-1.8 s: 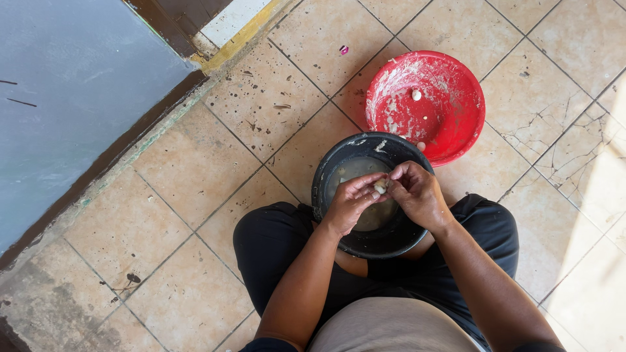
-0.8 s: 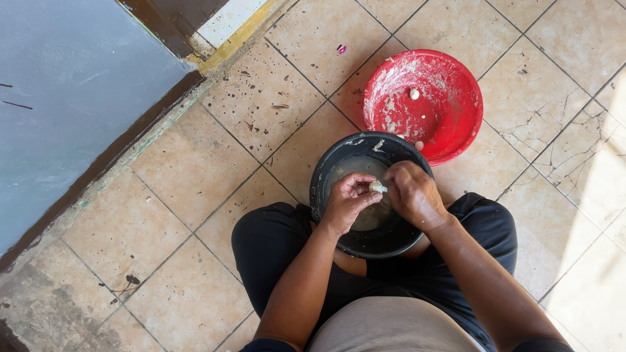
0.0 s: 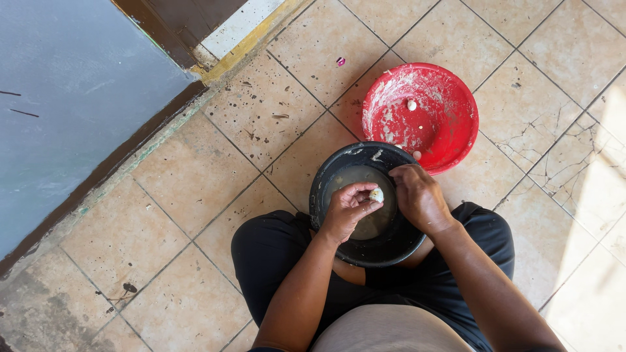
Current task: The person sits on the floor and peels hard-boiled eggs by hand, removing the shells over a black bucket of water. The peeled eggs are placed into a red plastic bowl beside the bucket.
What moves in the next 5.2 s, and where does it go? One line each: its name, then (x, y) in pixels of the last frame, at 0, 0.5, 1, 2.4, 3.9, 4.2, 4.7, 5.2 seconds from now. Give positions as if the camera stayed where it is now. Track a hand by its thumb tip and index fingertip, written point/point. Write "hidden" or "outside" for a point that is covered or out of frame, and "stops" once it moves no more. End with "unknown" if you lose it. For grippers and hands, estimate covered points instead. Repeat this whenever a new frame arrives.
small quail egg: (377, 196) (372, 193) (375, 194) (373, 196) (370, 199) (371, 200) (370, 197) (362, 192)
left hand: (378, 204)/(378, 188) (373, 202)/(371, 186) (372, 198)/(377, 186) (373, 204)/(373, 189) (374, 204)/(374, 187) (374, 205)/(374, 189) (371, 198)/(376, 188) (360, 193)/(365, 181)
right hand: (396, 182)/(395, 176) (381, 198)/(380, 189) (385, 192)/(385, 187) (388, 198)/(386, 192) (378, 201)/(378, 195) (379, 197)/(382, 192) (386, 193)/(386, 190) (375, 201)/(375, 193)

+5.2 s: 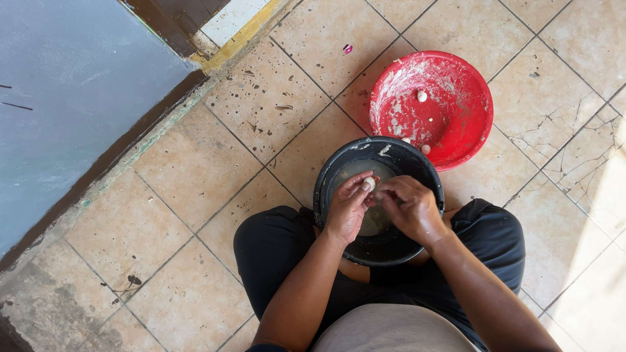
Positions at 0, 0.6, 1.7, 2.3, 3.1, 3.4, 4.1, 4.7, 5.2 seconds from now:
small quail egg: (369, 184) (370, 185) (381, 199) (384, 203) (433, 146) (442, 106) stops
small quail egg: hidden hidden hidden hidden hidden hidden (373, 194) (383, 201) (379, 207)
left hand: (367, 184)/(372, 173) (369, 188)/(373, 175) (375, 197)/(381, 186) (380, 201)/(384, 196) (342, 182)/(346, 176) (336, 179)/(340, 172) (369, 192)/(371, 181) (382, 205)/(380, 196) (376, 212)/(375, 200)
right hand: (381, 194)/(383, 186) (381, 192)/(380, 184) (403, 187)/(401, 183) (403, 185)/(403, 180) (445, 133)/(449, 129) (388, 188)/(384, 181) (376, 197)/(375, 191) (392, 202)/(395, 196) (396, 211)/(395, 203)

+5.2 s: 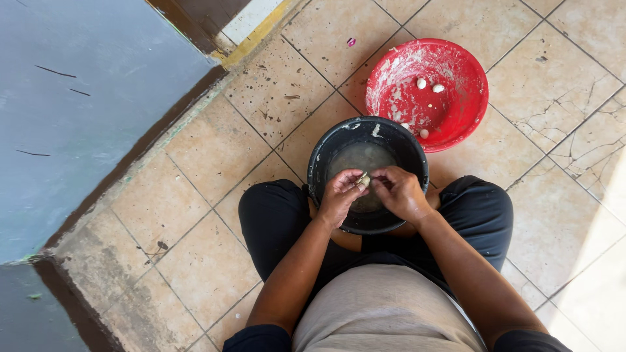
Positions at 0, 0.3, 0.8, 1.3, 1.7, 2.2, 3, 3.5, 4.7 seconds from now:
left hand: (363, 186)/(363, 176) (365, 192)/(365, 180) (360, 186)/(366, 175) (358, 178)/(355, 164) (370, 173)/(374, 164) (384, 181)/(387, 180) (376, 181)/(379, 173) (365, 181)/(376, 178) (366, 188)/(373, 181)
right hand: (376, 183)/(376, 175) (370, 185)/(371, 180) (374, 182)/(374, 178) (380, 178)/(378, 174) (401, 171)/(399, 168) (403, 167)/(399, 165) (379, 182)/(382, 178) (383, 185)/(385, 181) (385, 175)/(383, 170)

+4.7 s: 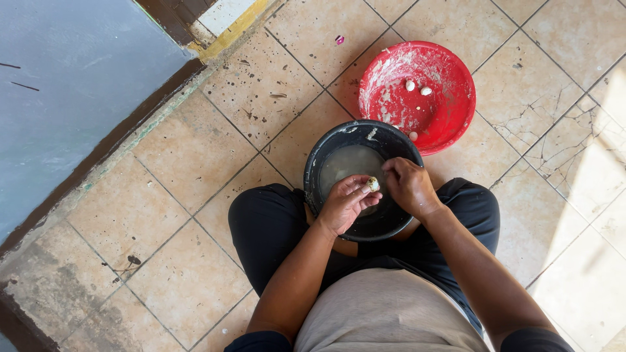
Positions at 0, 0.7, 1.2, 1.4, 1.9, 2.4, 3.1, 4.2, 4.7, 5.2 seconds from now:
right hand: (387, 174)/(385, 169) (383, 182)/(384, 177) (384, 183)/(382, 181) (385, 183)/(384, 182) (390, 179)/(389, 175) (379, 186)/(380, 177) (385, 188)/(384, 183) (386, 180)/(384, 177) (389, 183)/(387, 181) (376, 187)/(378, 180)

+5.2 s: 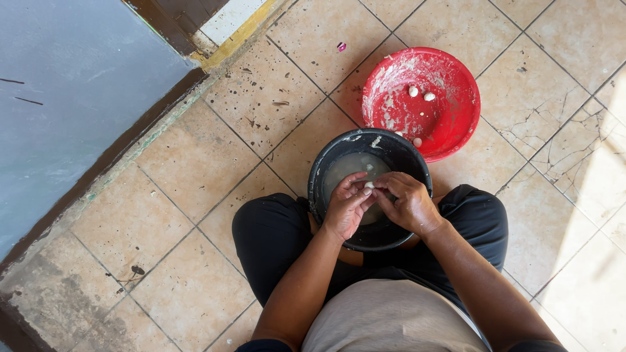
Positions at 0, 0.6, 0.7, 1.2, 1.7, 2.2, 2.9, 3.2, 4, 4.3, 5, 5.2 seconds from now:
left hand: (366, 188)/(365, 177) (369, 189)/(368, 182) (369, 189)/(369, 182) (369, 189)/(371, 182) (370, 192)/(376, 185) (369, 190)/(371, 183) (367, 189)/(376, 181) (372, 191)/(376, 184) (372, 191)/(372, 178) stops
right hand: (376, 191)/(378, 184) (381, 187)/(381, 182) (383, 186)/(382, 181) (382, 192)/(380, 187) (387, 188)/(385, 185) (384, 190)/(383, 184) (387, 191)/(389, 187) (386, 189)/(388, 186) (396, 178)/(394, 175) (378, 191)/(378, 185) (386, 183)/(384, 180) (397, 166)/(394, 165)

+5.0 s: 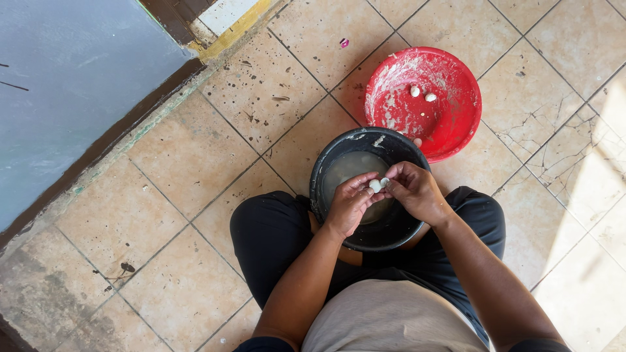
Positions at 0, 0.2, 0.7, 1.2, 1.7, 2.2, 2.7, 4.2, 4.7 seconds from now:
small quail egg: (375, 185) (372, 186) (420, 172) (398, 95) stops
left hand: (372, 189)/(378, 176) (369, 187)/(376, 174) (356, 174)/(351, 161) (341, 171)/(336, 162) (346, 179)/(346, 170) (364, 183)/(365, 172) (388, 198)/(386, 185) (381, 191)/(379, 179) (375, 187)/(381, 176)
right hand: (389, 180)/(387, 178) (400, 164)/(397, 163) (421, 159)/(418, 158) (410, 152)/(408, 148) (348, 204)/(347, 201) (377, 181)/(369, 175) (389, 178)/(377, 178) (388, 186)/(390, 180) (400, 182)/(400, 177)

